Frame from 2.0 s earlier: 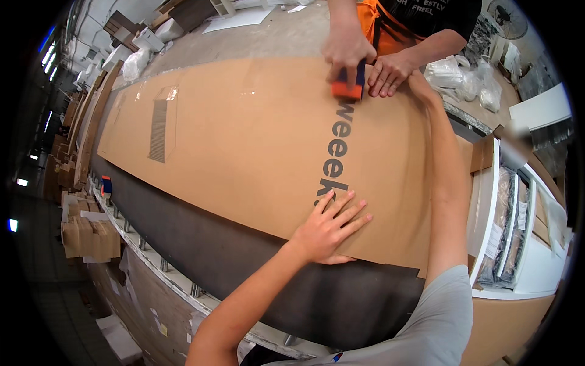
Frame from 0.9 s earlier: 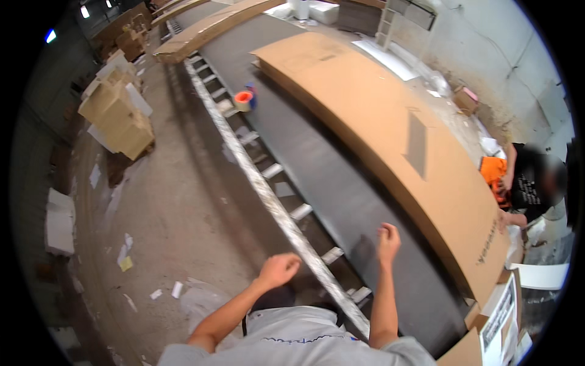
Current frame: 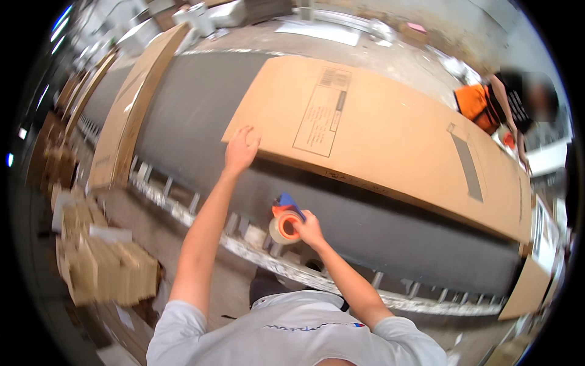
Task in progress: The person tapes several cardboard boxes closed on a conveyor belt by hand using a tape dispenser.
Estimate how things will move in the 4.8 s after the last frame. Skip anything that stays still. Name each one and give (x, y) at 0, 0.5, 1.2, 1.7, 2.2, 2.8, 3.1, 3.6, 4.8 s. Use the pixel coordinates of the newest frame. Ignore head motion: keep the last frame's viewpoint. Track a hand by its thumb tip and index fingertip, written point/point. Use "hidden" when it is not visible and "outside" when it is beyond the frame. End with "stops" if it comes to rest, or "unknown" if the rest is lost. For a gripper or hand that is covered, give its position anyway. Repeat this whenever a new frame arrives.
long flat cardboard box: (393, 142) (383, 130) (377, 132) (365, 131) (363, 117) (351, 114) (354, 113) (369, 159) (390, 311)
blue and orange tape dispenser: (286, 221) (343, 149) (316, 137) (316, 137) (316, 137) (316, 137) (316, 137) (296, 157) outside
left hand: (260, 138)/(250, 129) (283, 110)/(273, 116) (265, 101)/(265, 111) (269, 85)/(270, 90) (272, 77)/(272, 86) (268, 76)/(269, 86) (272, 70)/(271, 75) (259, 65)/(270, 73) (260, 320)/(271, 311)
right hand: (294, 222)/(294, 211) (346, 157)/(353, 154) (349, 152)/(361, 146) (347, 154)/(357, 147) (347, 156)/(354, 148) (346, 156)/(352, 148) (345, 156)/(352, 148) (284, 159)/(310, 146) outside

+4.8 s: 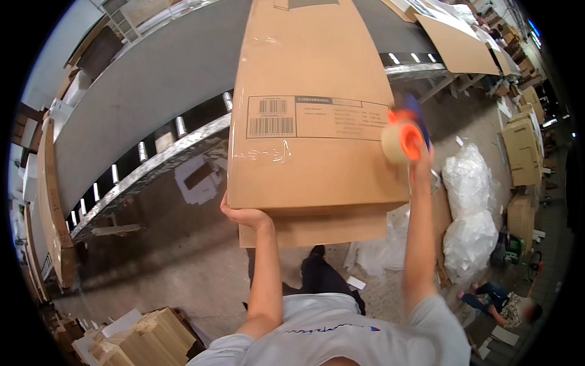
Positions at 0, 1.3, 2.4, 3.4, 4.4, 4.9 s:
long flat cardboard box: (311, 78) (336, 95) (339, 85) (331, 105) (304, 104) (293, 124)
blue and orange tape dispenser: (405, 135) (411, 223) (430, 164) (393, 198) (385, 200) (331, 221)
left hand: (220, 203)/(226, 190) (354, 192)/(378, 171) (349, 193)/(366, 168) (342, 200)/(358, 174) (300, 223)/(299, 204) (296, 223)/(294, 212)
right hand: (416, 142)/(413, 136) (408, 228)/(407, 215) (438, 171)/(445, 155) (402, 203)/(399, 184) (388, 213)/(392, 193) (336, 243)/(332, 214)

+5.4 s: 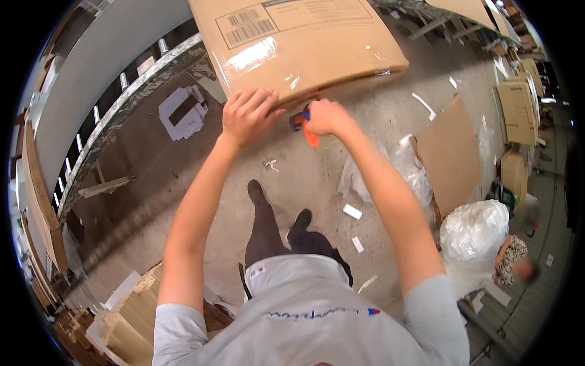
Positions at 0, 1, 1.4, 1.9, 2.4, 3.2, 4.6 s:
long flat cardboard box: (288, 23) outside outside (235, 6) (221, 16) (215, 26) (199, 91)
blue and orange tape dispenser: (306, 126) (404, 79) (387, 88) (206, 177) (138, 197) (163, 126) (152, 132)
left hand: (282, 115)/(275, 100) (353, 87)/(371, 49) (354, 87)/(370, 50) (303, 101)/(321, 67) (305, 98)/(321, 64) (295, 116)/(320, 84) (182, 152)/(227, 145)
right hand: (312, 139)/(312, 127) (410, 80)/(400, 74) (389, 96)/(397, 86) (203, 197)/(232, 170) (132, 215)/(156, 195) (162, 135)/(179, 116) (153, 147)/(163, 127)

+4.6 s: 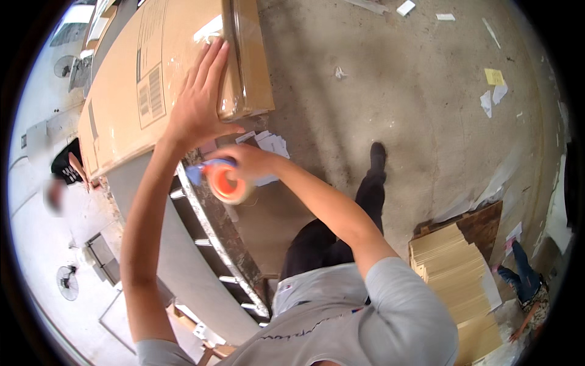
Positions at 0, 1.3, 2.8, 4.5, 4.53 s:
long flat cardboard box: (146, 82) (129, 101) (126, 77) (127, 199) (127, 199)
blue and orange tape dispenser: (222, 179) (230, 206) outside outside outside
left hand: (237, 131)/(218, 55) (261, 141)/(216, 76) (211, 26)/(186, 39) outside/(249, 13) (265, 3)/(245, 23)
right hand: (240, 182)/(223, 165) (239, 212)/(221, 198) outside outside/(320, 6) outside

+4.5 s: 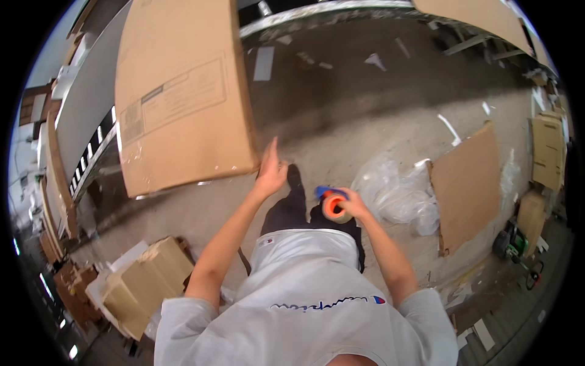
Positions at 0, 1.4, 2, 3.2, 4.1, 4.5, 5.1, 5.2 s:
blue and orange tape dispenser: (334, 204) (440, 153) (460, 89) (440, 74) (459, 90) (462, 68) (465, 11) outside
long flat cardboard box: (475, 18) (475, 18) outside hidden hidden hidden hidden hidden
left hand: (293, 169)/(279, 147) (385, 22)/(382, 29) outside unknown
right hand: (329, 205)/(324, 192) (442, 151)/(438, 152) (462, 89)/(459, 92) (443, 75)/(439, 76) (459, 89)/(454, 87) (465, 72)/(461, 71) (471, 21)/(473, 23) (444, 4)/(443, 1)

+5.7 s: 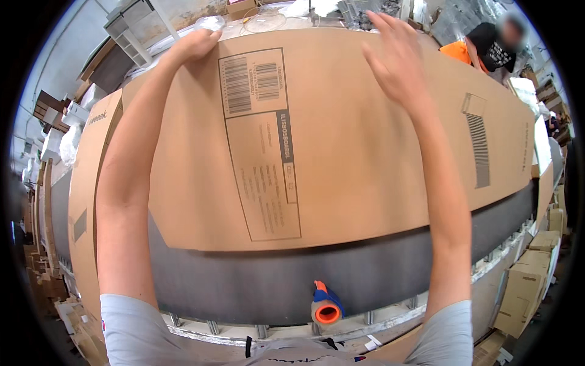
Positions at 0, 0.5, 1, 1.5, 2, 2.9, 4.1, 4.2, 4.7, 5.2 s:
long flat cardboard box: (338, 146) (345, 160) (335, 161) (329, 172) (326, 171) (318, 171) (307, 171) (304, 170) (300, 171) (299, 168)
left hand: (219, 33)/(212, 38) (244, 68)/(241, 73) (252, 68)/(250, 78) (234, 99)/(229, 104) (235, 95)/(225, 106) (213, 96)/(206, 110) (189, 102)/(187, 108) (190, 102)/(188, 107) (191, 103)/(188, 113) (196, 104)/(192, 113)
right hand: (369, 44)/(370, 18) (337, 51)/(347, 57) (327, 59)/(337, 66) (315, 75)/(326, 78) (305, 79)/(317, 83) (310, 77)/(323, 81) (264, 268)/(257, 235) (266, 276)/(257, 243) (262, 273)/(256, 245) (258, 271)/(254, 243)

